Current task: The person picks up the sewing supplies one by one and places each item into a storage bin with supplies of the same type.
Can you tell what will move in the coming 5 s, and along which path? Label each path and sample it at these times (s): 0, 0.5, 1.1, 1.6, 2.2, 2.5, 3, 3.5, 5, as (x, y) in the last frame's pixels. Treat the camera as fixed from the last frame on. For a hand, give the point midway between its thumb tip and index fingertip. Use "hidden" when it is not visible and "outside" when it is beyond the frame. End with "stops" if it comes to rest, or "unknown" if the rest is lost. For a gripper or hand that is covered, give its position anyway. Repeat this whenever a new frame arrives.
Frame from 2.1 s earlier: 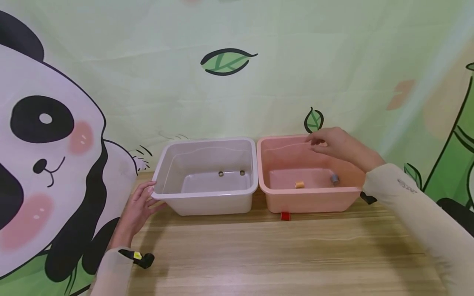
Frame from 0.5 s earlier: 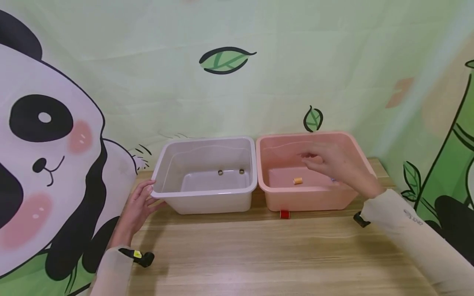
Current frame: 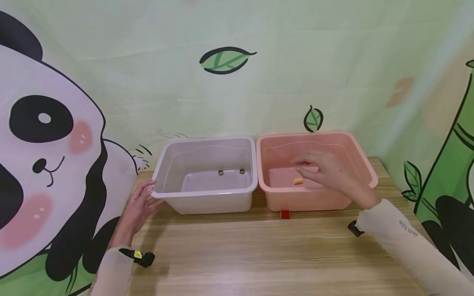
right hand: (288, 166) (283, 174) (285, 179) (287, 187) (288, 197) (288, 206) (291, 209) (292, 209) (285, 212)

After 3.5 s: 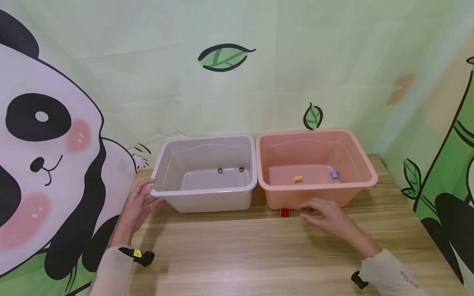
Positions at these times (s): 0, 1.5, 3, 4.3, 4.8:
right hand: (292, 208) (285, 210) (278, 212) stops

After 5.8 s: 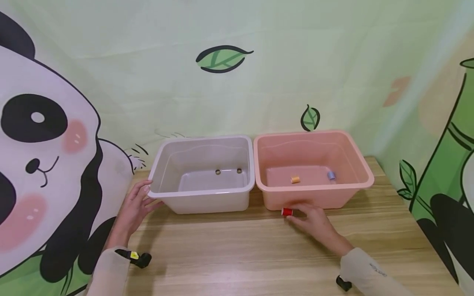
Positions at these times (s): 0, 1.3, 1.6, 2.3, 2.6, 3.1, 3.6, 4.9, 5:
red thread spool: (287, 212) (284, 211) (285, 208) (292, 202) (294, 200) (297, 195) (298, 190) (302, 172) (302, 170)
right hand: (281, 209) (279, 207) (280, 205) (285, 199) (287, 197) (290, 192) (292, 188) (295, 173) (295, 172)

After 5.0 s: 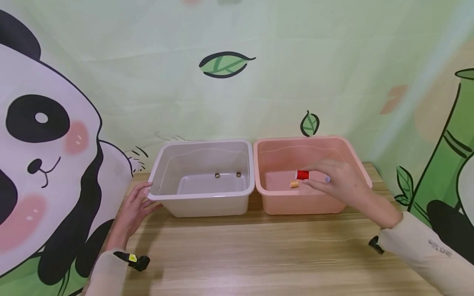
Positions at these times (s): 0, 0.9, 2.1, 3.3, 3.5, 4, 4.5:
red thread spool: (302, 174) (305, 163) (308, 153) (311, 148) (311, 146) (311, 145) (311, 143)
right hand: (295, 176) (297, 163) (302, 155) (302, 150) (302, 149) stops

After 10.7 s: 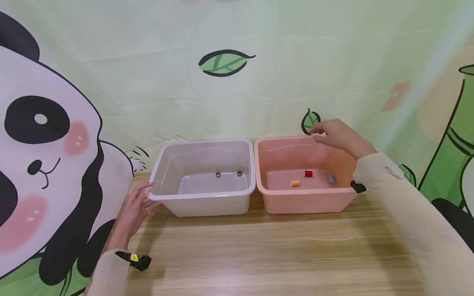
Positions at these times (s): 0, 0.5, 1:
right hand: (303, 138) (306, 143) (315, 161)

